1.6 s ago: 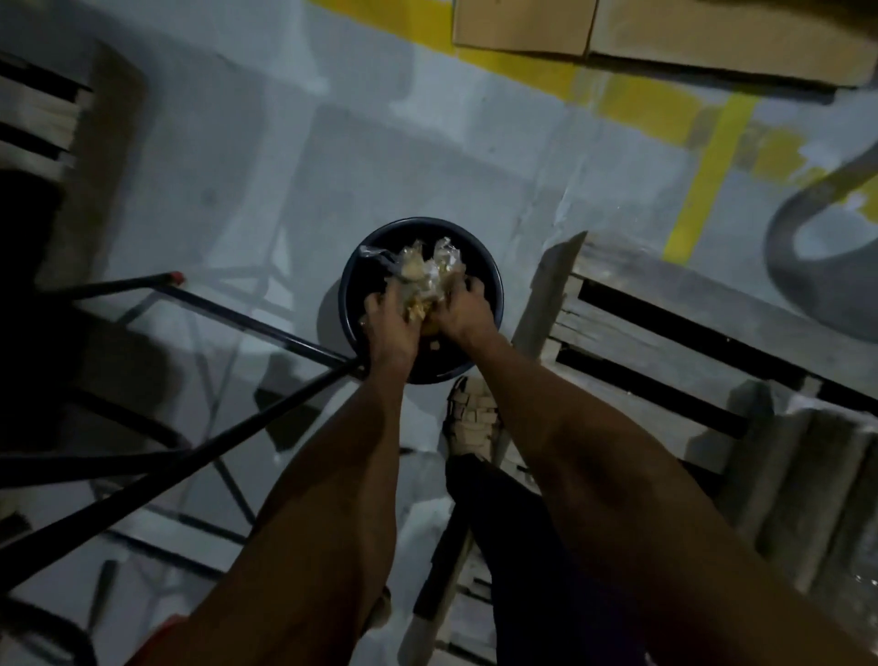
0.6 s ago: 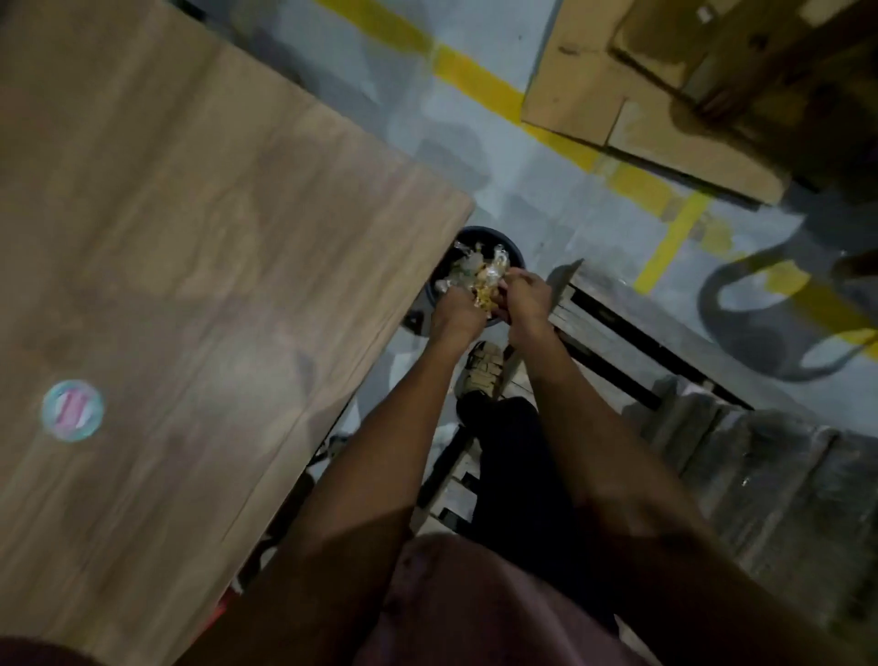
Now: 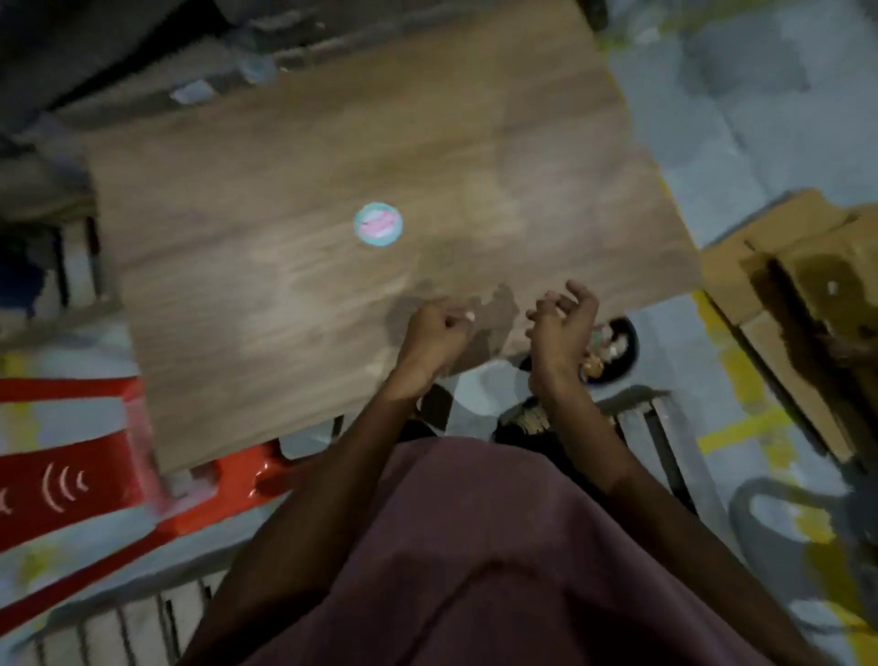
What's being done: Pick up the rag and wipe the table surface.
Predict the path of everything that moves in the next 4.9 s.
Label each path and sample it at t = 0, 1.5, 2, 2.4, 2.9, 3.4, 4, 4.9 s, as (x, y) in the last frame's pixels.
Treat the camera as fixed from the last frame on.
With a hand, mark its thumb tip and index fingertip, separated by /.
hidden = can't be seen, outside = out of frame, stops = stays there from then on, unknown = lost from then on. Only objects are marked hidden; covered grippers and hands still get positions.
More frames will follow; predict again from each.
gray folded rag: (184, 486) (98, 487) (137, 470) (28, 465) (17, 321) (168, 271) (108, 215) (115, 138)
left hand: (469, 314)/(470, 304) (127, 489)/(128, 487) unknown
right hand: (547, 302)/(562, 285) (122, 449)/(134, 441) (167, 442)/(160, 428) (93, 435)/(84, 416) (145, 305)/(141, 269) (211, 281)/(239, 260) (224, 194)/(237, 176) (261, 208)/(282, 184)

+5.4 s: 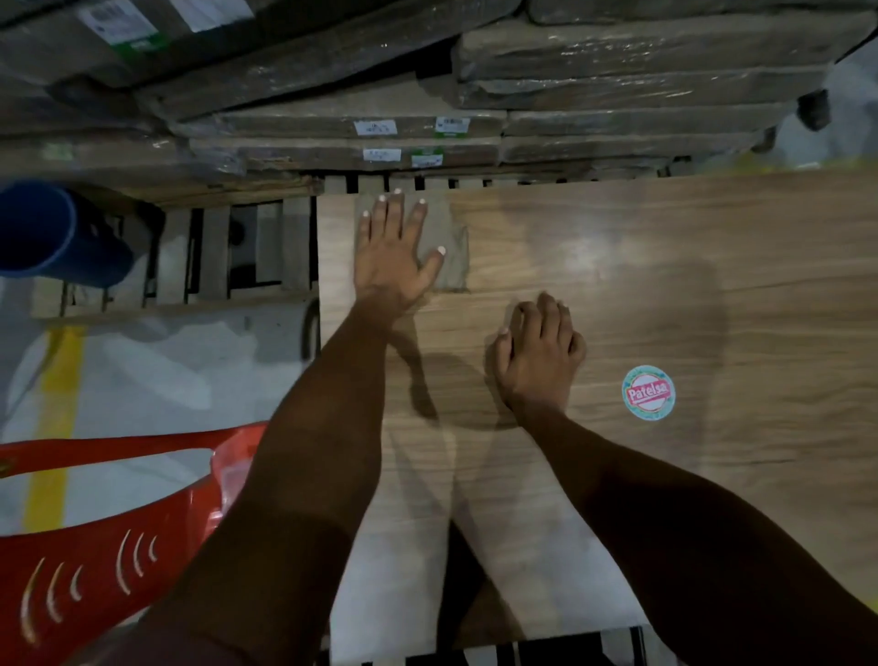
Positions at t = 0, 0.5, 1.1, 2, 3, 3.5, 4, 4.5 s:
gray folded rag: (414, 242) (420, 271) (396, 304) (422, 366) (416, 448) (408, 491) (408, 542) (408, 581)
left hand: (435, 249)/(413, 205) (442, 283)/(425, 234) (424, 316)/(401, 267) (450, 384)/(429, 331) (444, 468)/(427, 408) (440, 514)/(422, 449) (437, 566)/(419, 497) (440, 600)/(416, 530)
right hand: (506, 334)/(531, 309) (506, 336)/(529, 310) (506, 336)/(530, 308) (517, 356)/(524, 338) (511, 438)/(532, 398) stops

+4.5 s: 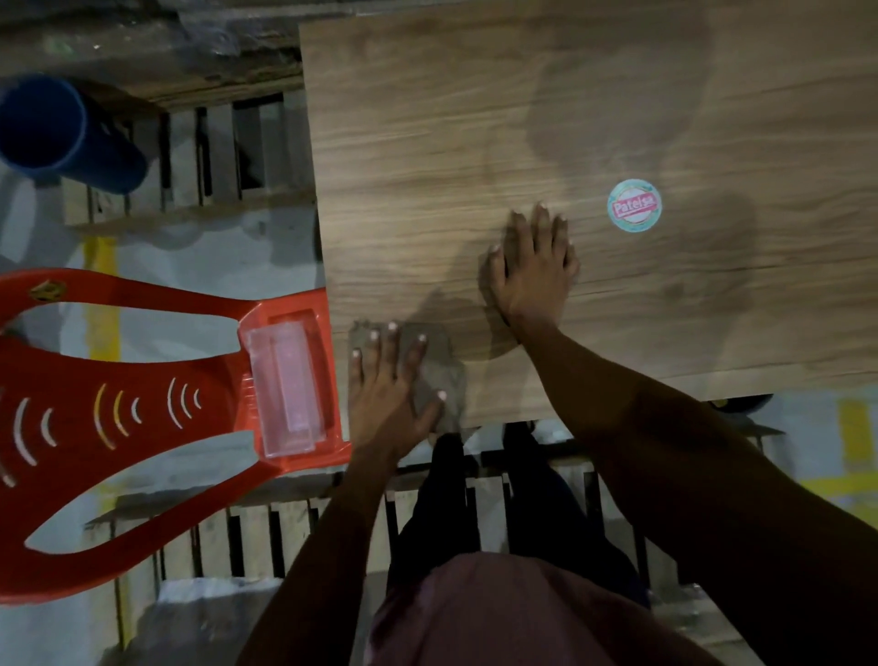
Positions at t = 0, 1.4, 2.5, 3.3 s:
gray folded rag: (407, 376) (523, 334) (477, 266) (507, 223)
left hand: (436, 393)/(413, 335) (412, 316)/(396, 281) (411, 318)/(392, 282) (419, 321)/(396, 282)
right hand: (499, 251)/(521, 216) (492, 335)/(518, 295) (437, 275)/(449, 229) (471, 219)/(498, 179)

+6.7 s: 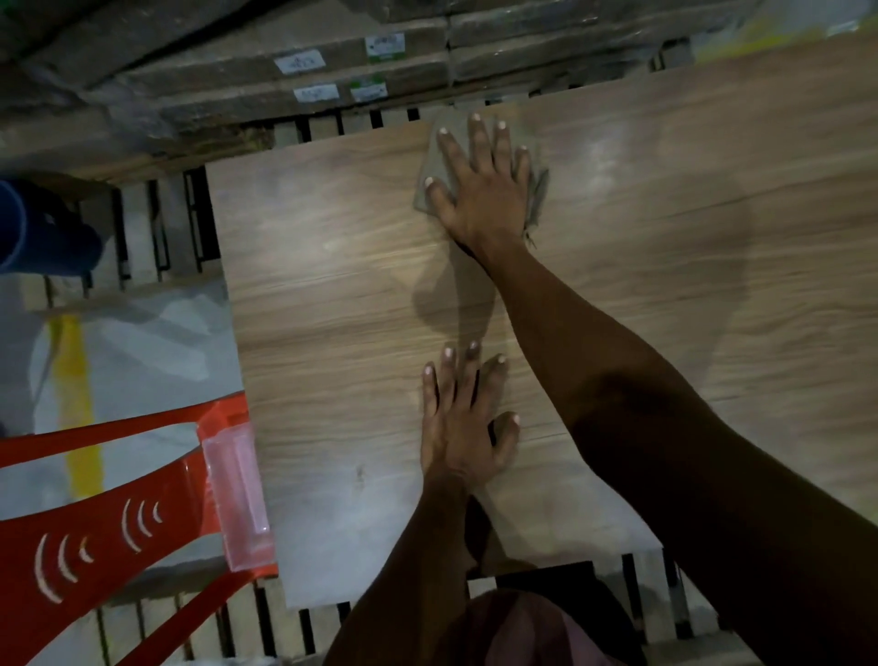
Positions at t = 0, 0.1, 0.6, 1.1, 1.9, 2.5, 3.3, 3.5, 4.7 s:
gray folded rag: (480, 167) (479, 168) (475, 171) (490, 183) (543, 202) (556, 241) (581, 304) (576, 321) (566, 449)
left hand: (512, 412)/(494, 354) (508, 409)/(493, 353) (449, 306)/(406, 273) (451, 306)/(413, 267) (453, 305)/(413, 266) (452, 307)/(413, 267) (444, 306)/(412, 265) (447, 310)/(413, 267) (458, 317)/(422, 278)
right hand: (435, 182)/(452, 131) (433, 184)/(449, 134) (428, 178)/(445, 129) (444, 187)/(459, 138) (497, 207)/(520, 158) (510, 246)/(539, 200) (533, 309)/(562, 261) (528, 319)/(564, 277) (521, 443)/(550, 399)

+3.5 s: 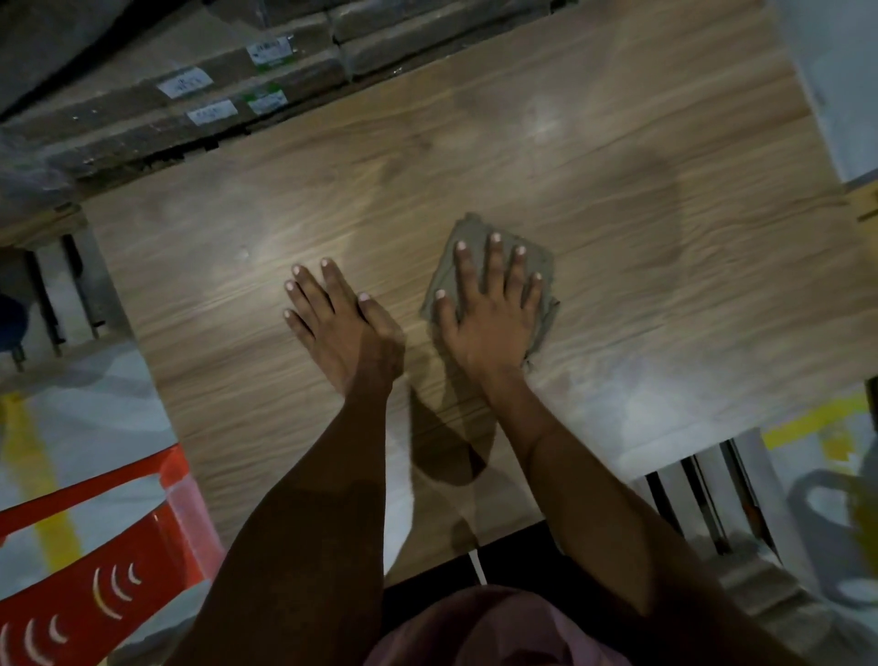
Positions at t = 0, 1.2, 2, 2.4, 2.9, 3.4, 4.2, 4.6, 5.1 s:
gray folded rag: (491, 286) (508, 412) (548, 469) (640, 416) (641, 393) (623, 344) (554, 302) (555, 274) (561, 245)
left hand: (362, 301)/(319, 266) (375, 306)/(332, 275) (423, 319)/(404, 288) (477, 377)/(439, 347) (487, 362)/(437, 338) stops
right hand: (445, 294)/(470, 245) (463, 416)/(483, 367) (504, 478)/(527, 424) (602, 416)/(647, 375) (597, 402)/(635, 356) (584, 358)/(607, 307) (512, 327)/(529, 270) (515, 297)/(534, 241) (519, 255)/(550, 207)

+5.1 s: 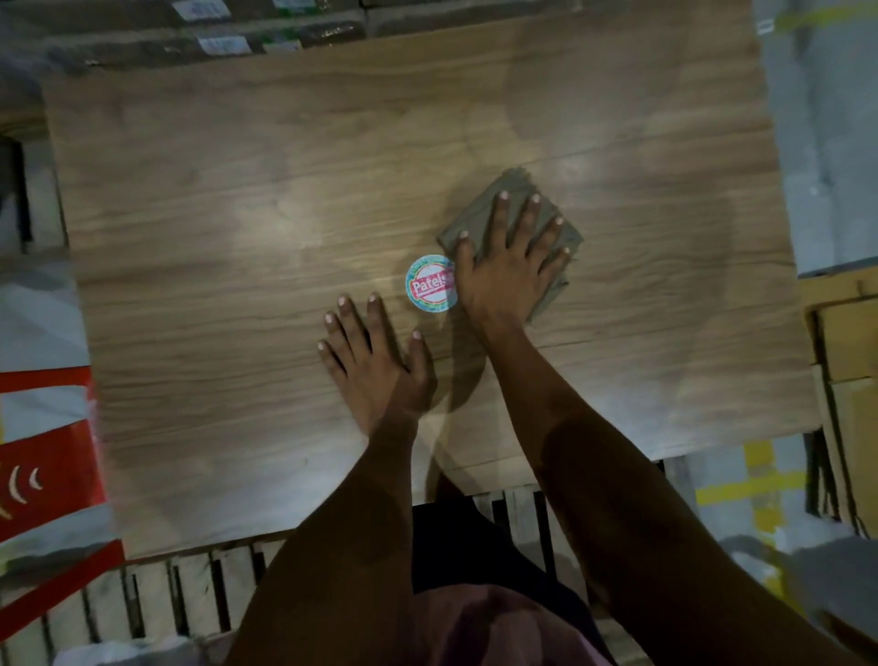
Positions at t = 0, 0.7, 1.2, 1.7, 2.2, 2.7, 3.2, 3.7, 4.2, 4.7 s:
gray folded rag: (510, 240) (470, 213) (471, 215) (489, 186) (476, 134) (453, 107) (476, 91) (513, 86) (552, 78) (550, 74)
left hand: (409, 337)/(366, 300) (411, 336)/(369, 303) (380, 244)/(344, 206) (383, 240)/(342, 204) (383, 244)/(344, 205) (383, 240)/(342, 205) (382, 242)/(342, 207) (381, 241)/(341, 209) (507, 186)/(466, 155) (507, 187)/(468, 153)
right hand: (467, 240)/(508, 200) (428, 230)/(453, 178) (430, 229)/(456, 176) (449, 175)/(496, 145) (433, 130)/(477, 93) (406, 98)/(446, 56) (428, 92)/(466, 63) (476, 105)/(503, 59) (520, 85)/(547, 41) (521, 91)/(538, 43)

